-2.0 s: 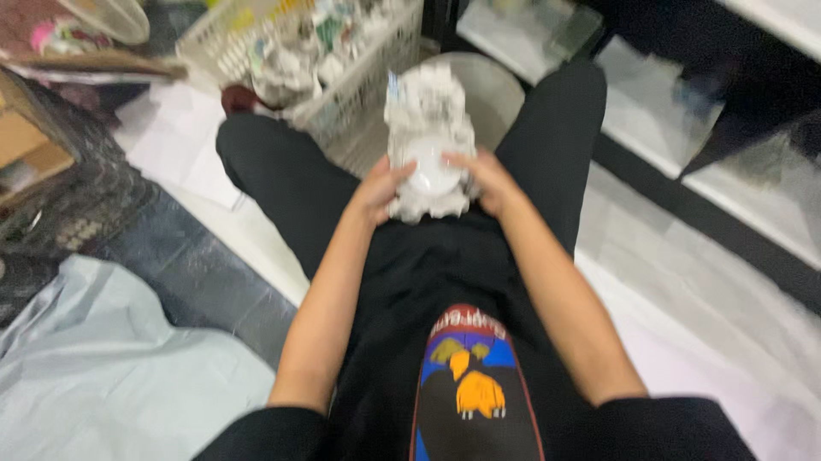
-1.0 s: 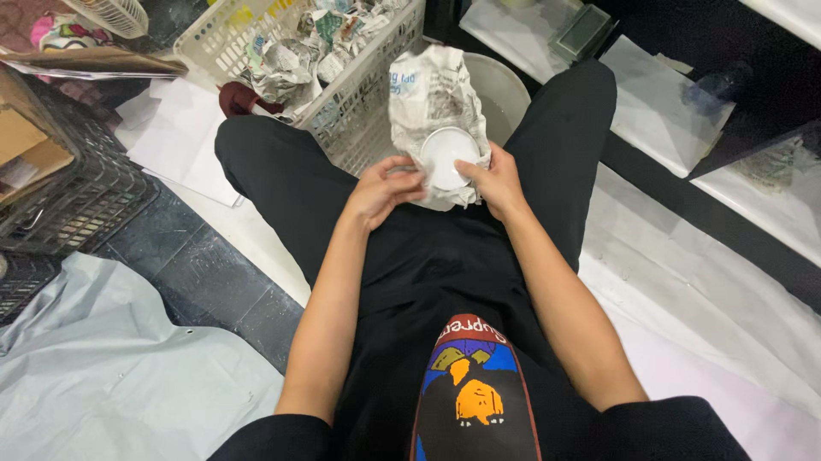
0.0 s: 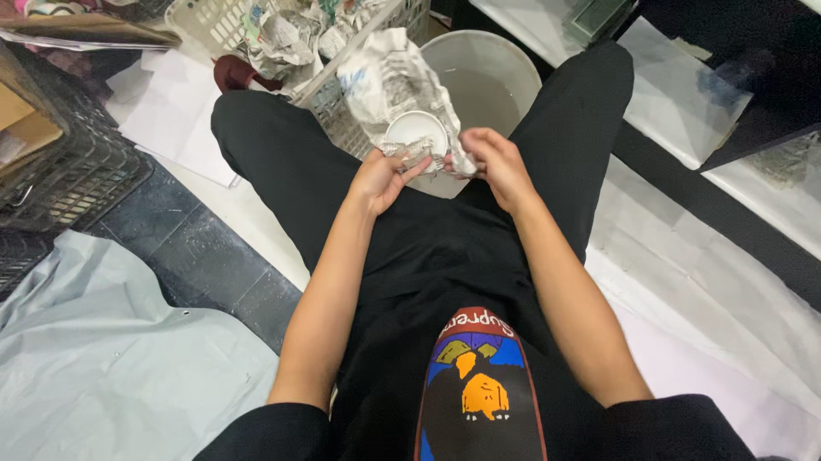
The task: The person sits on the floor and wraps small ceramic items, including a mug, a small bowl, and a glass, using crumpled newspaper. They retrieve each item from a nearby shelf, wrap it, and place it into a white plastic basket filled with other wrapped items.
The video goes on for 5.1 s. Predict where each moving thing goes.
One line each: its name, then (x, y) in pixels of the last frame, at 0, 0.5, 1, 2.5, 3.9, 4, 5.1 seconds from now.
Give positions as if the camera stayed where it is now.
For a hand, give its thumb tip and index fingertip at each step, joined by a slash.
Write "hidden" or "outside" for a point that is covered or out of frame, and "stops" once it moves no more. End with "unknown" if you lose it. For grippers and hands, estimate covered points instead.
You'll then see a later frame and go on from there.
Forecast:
small white ceramic bowl: (416, 136) (427, 136) (432, 151) hidden hidden hidden hidden
crumpled newspaper piece: (400, 97) (412, 103) (428, 116) (436, 167) (437, 170) (435, 170) (407, 144)
left hand: (405, 153)/(410, 136) (430, 163)/(429, 140) (435, 170)/(435, 155) (414, 159)/(430, 161) (428, 151)/(437, 140) (426, 150)/(436, 141) (399, 110)/(415, 130)
right hand: (468, 136)/(458, 140) (447, 158)/(462, 147) (449, 162)/(446, 145) (462, 181)/(430, 150) (450, 161)/(445, 144) (451, 162)/(443, 144) (426, 159)/(405, 125)

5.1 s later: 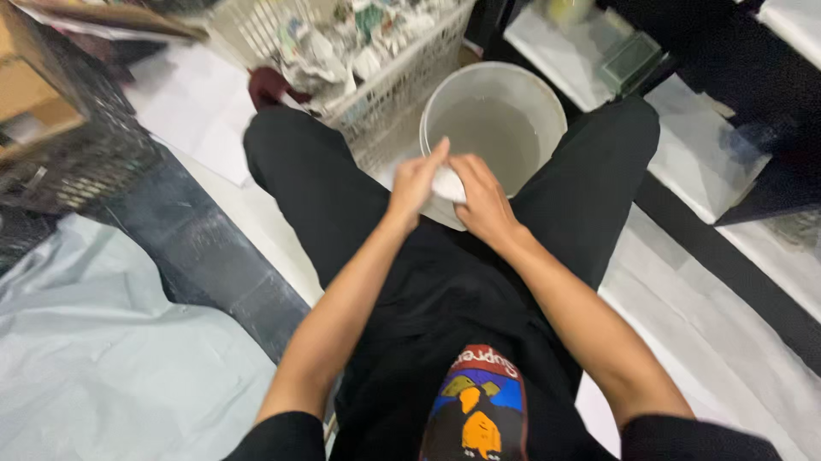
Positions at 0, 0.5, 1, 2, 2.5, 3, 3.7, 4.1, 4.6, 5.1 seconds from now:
crumpled newspaper piece: (446, 183) (371, 88) (325, 11) (352, 7) outside stops
newspaper sheet with blue headline: hidden hidden hidden (303, 43) (297, 55) outside outside outside outside outside
left hand: (442, 148)/(452, 168) (367, 72)/(371, 80) outside/(326, 0) (374, 45)/(372, 45) (367, 77)/(360, 91) (328, 59)/(307, 61) (355, 28)/outside (372, 11)/(378, 12) (379, 13)/(390, 24) (369, 29)/(369, 32)
right hand: (461, 198)/(447, 165) (370, 106)/(368, 60) (336, 41)/outside (335, 23)/(340, 8) (312, 80)/(309, 73) (341, 15)/(339, 17) (403, 23)/(408, 13) (420, 2)/outside (408, 30)/(413, 18) (418, 60)/(422, 52)

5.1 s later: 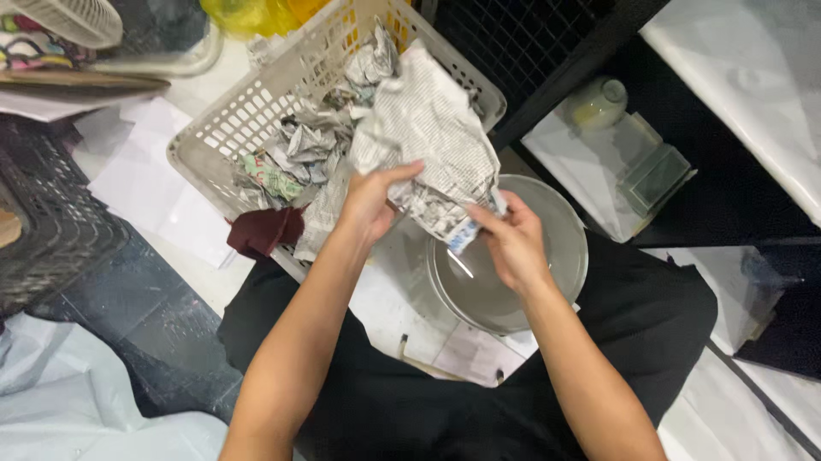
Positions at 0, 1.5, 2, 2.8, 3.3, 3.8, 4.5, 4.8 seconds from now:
newspaper sheet with blue headline: (426, 147) (471, 200) (502, 234) (717, 394) (745, 432) outside (777, 409) (787, 407)
small clear glass: hidden hidden hidden hidden hidden outside (773, 369) (780, 365)
left hand: (418, 168)/(411, 151) (400, 147)/(393, 162) (419, 173)/(403, 189) (568, 345)/(567, 246) (619, 385)/(650, 355) (751, 444)/(775, 404) (758, 427)/(761, 399) (770, 436)/(769, 406)
right hand: (476, 210)/(478, 192) (537, 223)/(545, 199) (573, 235)/(585, 217) (699, 393)/(741, 372) (726, 426)/(775, 429) outside/(796, 459) (799, 365)/(818, 375) outside

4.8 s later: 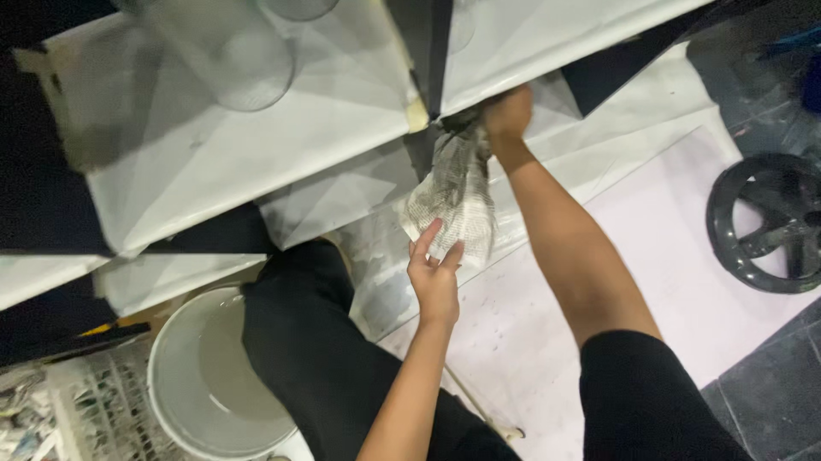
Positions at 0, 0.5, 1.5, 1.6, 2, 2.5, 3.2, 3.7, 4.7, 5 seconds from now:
newspaper sheet with blue headline: (454, 199) (429, 285) outside outside outside outside outside outside outside outside
small clear glass: (467, 124) (532, 217) outside outside outside outside outside outside hidden hidden
left hand: (462, 244)/(443, 220) (397, 355)/(364, 305) outside outside outside outside outside outside outside outside
right hand: (500, 82)/(518, 68) (576, 228)/(577, 217) outside outside outside outside outside outside outside outside

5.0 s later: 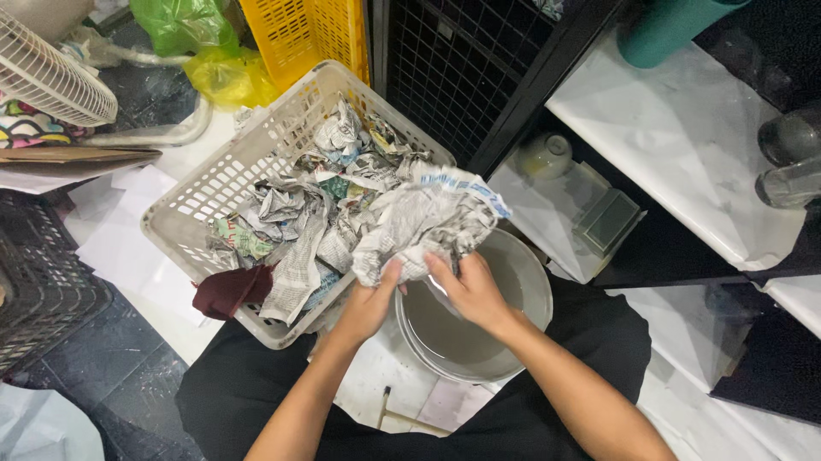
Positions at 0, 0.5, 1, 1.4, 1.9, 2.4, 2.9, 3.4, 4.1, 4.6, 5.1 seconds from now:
newspaper sheet with blue headline: (426, 224) (432, 216) (429, 221) (437, 226) (429, 224) (431, 232) (445, 249) (435, 256) (434, 261) (442, 249) (438, 256)
left hand: (397, 263)/(409, 260) (414, 276)/(402, 241) (375, 252)/(396, 255) (394, 261)/(411, 258) (403, 282)/(410, 261) (414, 272)/(419, 261) (422, 278)/(431, 274) (428, 295)/(427, 282) (407, 271)/(419, 271) (418, 272)/(428, 268) (421, 284)/(426, 263)
right hand: (430, 259)/(430, 252) (448, 237)/(441, 253) (437, 248)/(432, 248) (448, 249)/(450, 239) (441, 253)/(439, 242) (436, 260)/(438, 238) (443, 261)/(437, 250) (438, 270)/(432, 253) (422, 291)/(420, 267) (429, 266)/(433, 231) (432, 260)/(432, 250)

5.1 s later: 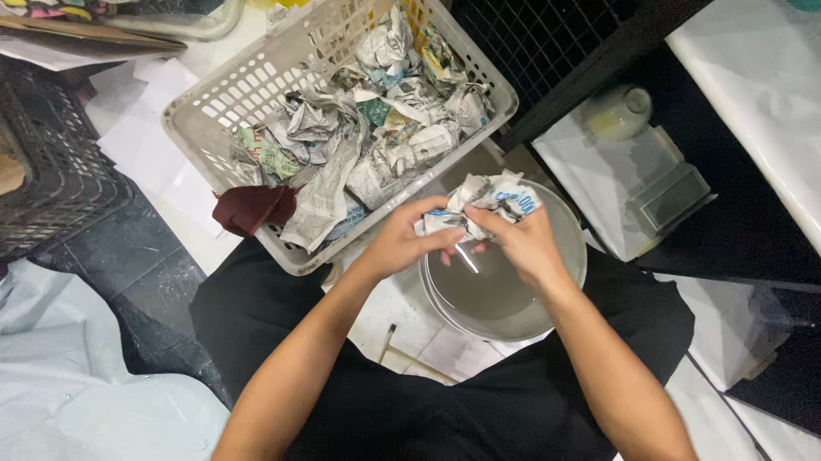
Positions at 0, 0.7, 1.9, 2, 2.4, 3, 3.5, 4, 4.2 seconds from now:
newspaper sheet with blue headline: (481, 209) (453, 229) (446, 228) (441, 232) (441, 237) (398, 160) (382, 136) (368, 140) (375, 147)
left hand: (458, 236)/(466, 214) (460, 244)/(464, 214) (441, 203)/(439, 222) (433, 201)/(432, 225) (441, 205)/(437, 220) (407, 126)/(398, 150) (388, 91)/(388, 92) (337, 81)/(355, 116) (341, 95)/(359, 120)
right hand: (474, 212)/(474, 200) (465, 224)/(462, 200) (445, 232)/(454, 212) (435, 248)/(448, 214) (445, 258)/(457, 240) (416, 188)/(419, 160) (385, 172)/(389, 122) (374, 173)/(384, 127) (395, 174)/(402, 151)

